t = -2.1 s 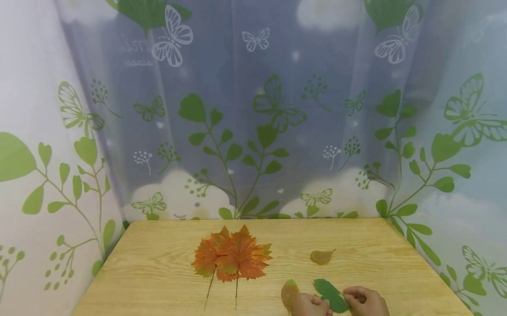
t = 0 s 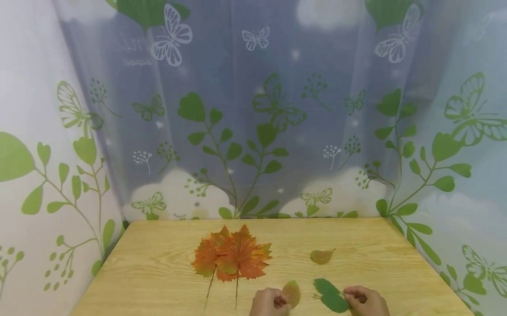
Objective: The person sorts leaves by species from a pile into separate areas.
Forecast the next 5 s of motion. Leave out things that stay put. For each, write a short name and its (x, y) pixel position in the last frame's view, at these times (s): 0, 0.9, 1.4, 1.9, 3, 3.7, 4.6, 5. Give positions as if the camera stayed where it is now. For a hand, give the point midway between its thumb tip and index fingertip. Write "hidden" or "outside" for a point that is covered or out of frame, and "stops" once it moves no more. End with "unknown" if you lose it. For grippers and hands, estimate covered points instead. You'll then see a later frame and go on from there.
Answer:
yellow-brown oval leaf: (321, 256) (321, 256) (321, 256) (321, 256) (321, 257) (319, 239) (320, 247) (319, 247)
right hand: (338, 286) (342, 280) (343, 248) (334, 246) (328, 248) (327, 237) (322, 251) (322, 252)

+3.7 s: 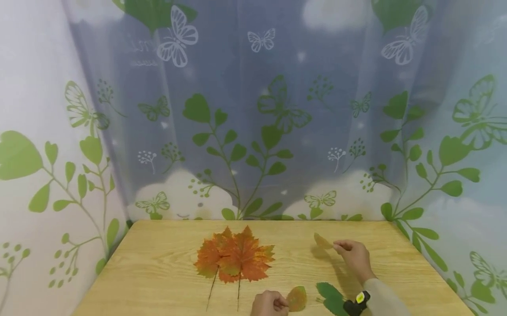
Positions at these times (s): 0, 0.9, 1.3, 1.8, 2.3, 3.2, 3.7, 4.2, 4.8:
yellow-green oval leaf with reddish tint: (296, 298) (297, 299) (296, 299) (298, 299) (296, 296) (307, 231) (310, 225) (305, 232) (304, 250)
left hand: (287, 300) (287, 300) (287, 301) (287, 300) (286, 292) (297, 234) (300, 226) (298, 237) (301, 249)
right hand: (330, 240) (326, 254) stops

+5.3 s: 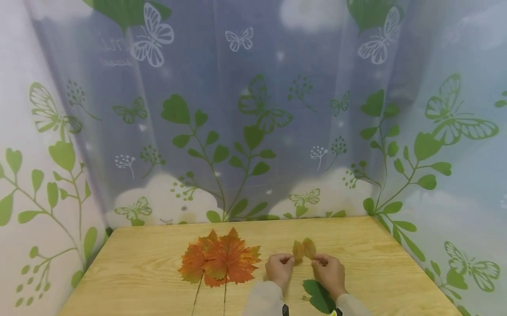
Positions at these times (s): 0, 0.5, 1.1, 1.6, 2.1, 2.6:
left hand: (291, 252) (294, 254) (300, 255) (307, 262) stops

